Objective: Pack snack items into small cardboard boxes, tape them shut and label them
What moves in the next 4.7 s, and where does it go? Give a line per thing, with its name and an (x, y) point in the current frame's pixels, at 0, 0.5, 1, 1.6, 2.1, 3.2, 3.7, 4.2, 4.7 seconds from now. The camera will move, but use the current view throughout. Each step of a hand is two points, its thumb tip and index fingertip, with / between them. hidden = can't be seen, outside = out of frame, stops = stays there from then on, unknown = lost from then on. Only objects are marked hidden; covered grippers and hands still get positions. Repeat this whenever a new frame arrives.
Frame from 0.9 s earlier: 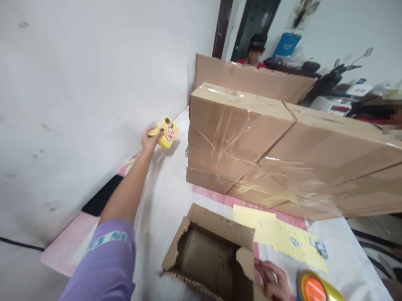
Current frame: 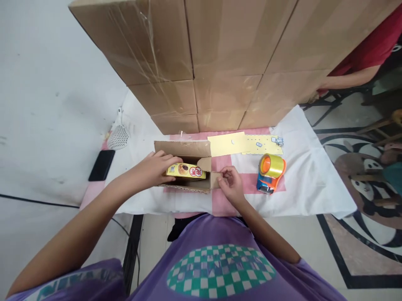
orange and blue tape dispenser with yellow roll: (271, 173) (271, 173) (271, 173) (271, 173) (271, 173) (271, 173) (269, 172) (257, 176) (242, 184)
left hand: (174, 176)/(181, 165) (172, 176)/(177, 169) (173, 176)/(178, 170) (169, 172)/(171, 169) (171, 172)/(175, 166) (171, 174)/(173, 161) (182, 184)/(185, 173) (247, 201)/(248, 193) (240, 188)/(236, 187)
right hand: (218, 177)/(221, 174) (222, 180)/(225, 177) (221, 180)/(224, 176) (220, 177)/(223, 174) (217, 178)/(216, 166) (213, 170)/(205, 159) (279, 170)/(281, 166) (265, 184)/(256, 179) (243, 184)/(243, 180)

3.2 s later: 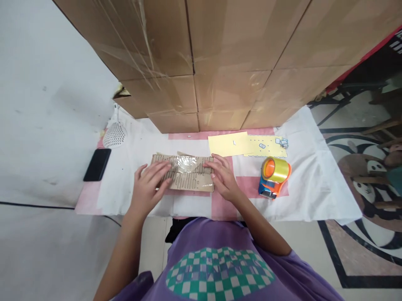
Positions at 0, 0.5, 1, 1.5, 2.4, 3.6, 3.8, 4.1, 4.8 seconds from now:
orange and blue tape dispenser with yellow roll: (274, 176) (272, 177) (260, 182) (243, 187) (270, 181) (272, 184) stops
strip of clear tape: hidden hidden hidden hidden (244, 197) (192, 194) (194, 200) (171, 171) (167, 166)
left hand: (169, 179)/(171, 165) (181, 189)/(183, 179) (248, 208)/(250, 200) (241, 193)/(237, 191) (257, 207)/(243, 212) (199, 215)/(193, 195) (196, 219)/(194, 199) (154, 208)/(151, 197) (162, 188)/(162, 178)
right hand: (214, 175)/(206, 164) (283, 175)/(285, 171) (269, 192)/(260, 186) (245, 189)/(245, 184) (298, 172)/(280, 163) (286, 190)/(295, 185) (215, 209)/(215, 205) (168, 194)/(172, 196) (169, 163)/(171, 165)

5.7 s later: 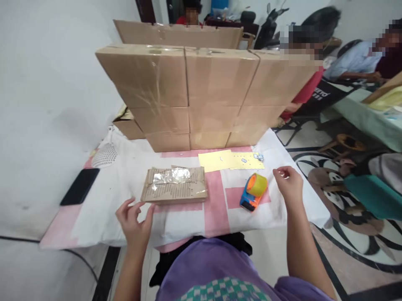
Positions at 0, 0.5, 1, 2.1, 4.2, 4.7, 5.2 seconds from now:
small cardboard box with torn corrugated flaps: (175, 185) (170, 186) (169, 187) (169, 186) (183, 180) (175, 180) (215, 164)
small blue and white sticker: (244, 161) (244, 161) (249, 157) (215, 184) hidden hidden hidden
left hand: (154, 205)/(145, 202) (165, 204)/(152, 199) stops
right hand: (272, 170)/(274, 171) (248, 161)/(243, 158) (249, 157)/(250, 157) (215, 182)/(216, 187) (203, 199)/(206, 184) (189, 211)/(195, 190) (235, 212)/(247, 194)

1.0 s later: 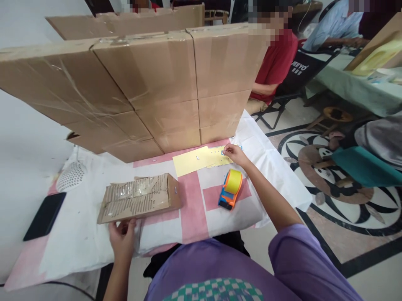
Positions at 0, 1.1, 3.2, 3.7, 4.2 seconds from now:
small cardboard box with torn corrugated flaps: (141, 199) (141, 199) (141, 195) (140, 193) (176, 171)
small blue and white sticker: (223, 152) (182, 191) hidden hidden hidden
right hand: (221, 152)/(225, 151) (180, 189)/(186, 192) (172, 209)/(174, 192) (163, 221)/(168, 198) (200, 220)/(213, 198)

